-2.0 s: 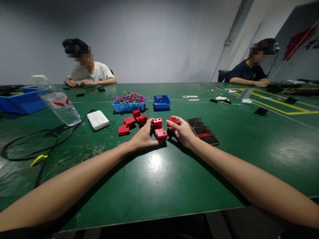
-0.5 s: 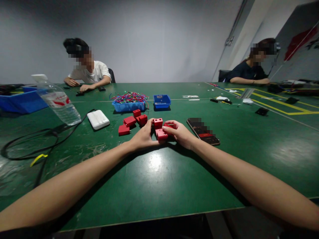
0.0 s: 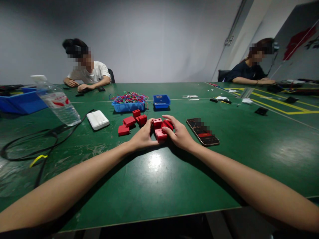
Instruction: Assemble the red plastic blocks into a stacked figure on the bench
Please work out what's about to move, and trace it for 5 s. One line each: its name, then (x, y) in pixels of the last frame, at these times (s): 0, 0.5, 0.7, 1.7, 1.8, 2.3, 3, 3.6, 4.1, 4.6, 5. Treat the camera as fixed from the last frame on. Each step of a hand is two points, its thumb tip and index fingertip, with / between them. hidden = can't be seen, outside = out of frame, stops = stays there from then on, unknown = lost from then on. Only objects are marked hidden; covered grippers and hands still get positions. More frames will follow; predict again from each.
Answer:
right hand: (164, 128)/(162, 117) (164, 129)/(162, 114) (169, 122)/(165, 117) (166, 125)/(160, 118) (166, 124)/(162, 117) (163, 129)/(161, 119) (165, 129)/(159, 120) (165, 129)/(159, 121) (165, 129)/(159, 121) (165, 129)/(159, 122) (166, 131)/(161, 119)

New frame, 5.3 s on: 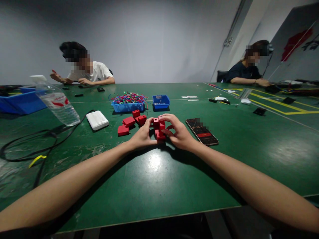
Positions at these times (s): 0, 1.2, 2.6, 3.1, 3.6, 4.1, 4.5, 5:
red block assembly: (159, 131) (159, 131) (161, 130) (162, 127) (163, 127) (161, 128) stops
left hand: (162, 143)/(159, 119) (162, 143)/(158, 120) (161, 141)/(159, 116) (159, 136)/(146, 113) (155, 130)/(147, 116) (151, 127)/(143, 113) (150, 127)/(144, 113) (153, 130)/(153, 125)
right hand: (165, 131)/(158, 122) (164, 130)/(159, 117) (160, 149)/(160, 114) (159, 138)/(164, 113) (161, 136)/(165, 113) (160, 138)/(162, 113) stops

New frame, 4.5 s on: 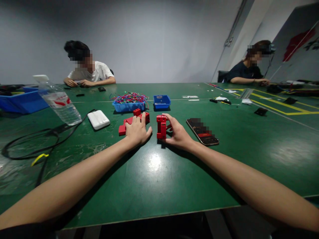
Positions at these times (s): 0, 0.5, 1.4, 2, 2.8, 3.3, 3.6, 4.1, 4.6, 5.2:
red plastic block: hidden hidden (167, 129) hidden hidden (168, 128) (169, 126) (171, 121) stops
left hand: (151, 126)/(145, 112) (154, 130)/(154, 125) (155, 127)/(156, 116) (162, 144)/(159, 118) (161, 138)/(153, 116) (161, 140)/(156, 117) stops
right hand: (162, 138)/(161, 114) (161, 138)/(162, 114) (159, 143)/(160, 117) (160, 144)/(160, 118) (166, 137)/(161, 131) (165, 133)/(169, 130) (167, 131)/(169, 126) (174, 117)/(174, 119) (177, 118)/(173, 121) (174, 114)/(171, 121)

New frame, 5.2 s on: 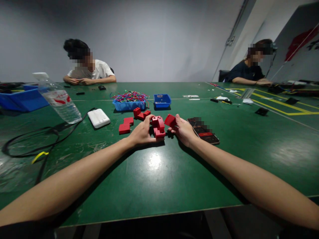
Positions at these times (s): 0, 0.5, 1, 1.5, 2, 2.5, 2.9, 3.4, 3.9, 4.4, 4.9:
right hand: (175, 113)/(171, 120) (167, 120)/(171, 120) (168, 120)/(171, 118) (166, 123)/(170, 116) (169, 116)/(171, 120) (174, 113)/(169, 123) (175, 112)/(169, 124) (176, 112)/(170, 124) (169, 118)/(170, 122) (167, 120)/(169, 122) (170, 117)/(171, 124)

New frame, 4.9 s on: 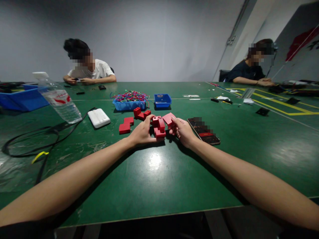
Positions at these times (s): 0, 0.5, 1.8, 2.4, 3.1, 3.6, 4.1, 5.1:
red plastic block: (169, 120) (170, 119) (172, 118) (172, 117) (165, 120) (161, 122) (164, 127) (164, 127)
left hand: (161, 140)/(157, 117) (162, 140)/(157, 117) (162, 138)/(156, 115) (162, 135)/(154, 110) (161, 134)/(154, 109) (160, 133)/(155, 110) (159, 132)/(159, 112) (161, 137)/(158, 112)
right hand: (170, 117)/(171, 123) (168, 120)/(170, 122) (170, 119)/(174, 118) (171, 120)/(175, 107) (164, 128)/(168, 114) (163, 129)/(164, 122) (164, 132)/(160, 121) (160, 133)/(163, 120)

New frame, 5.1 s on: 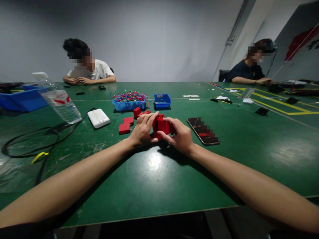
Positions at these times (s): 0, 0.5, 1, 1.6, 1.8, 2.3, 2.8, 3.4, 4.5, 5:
left hand: (161, 137)/(158, 112) (159, 136)/(160, 114) (160, 135)/(160, 114) (161, 138)/(162, 113) (161, 138)/(162, 113) (161, 139)/(160, 113) (160, 133)/(159, 113) (159, 129)/(161, 122) (160, 127)/(163, 123) (160, 127)/(163, 124)
right hand: (160, 133)/(162, 121) (160, 131)/(161, 123) (159, 133)/(162, 119) (160, 130)/(166, 110) (160, 131)/(165, 111) (160, 131)/(164, 111) (159, 131)/(163, 112) (158, 136)/(158, 113) stops

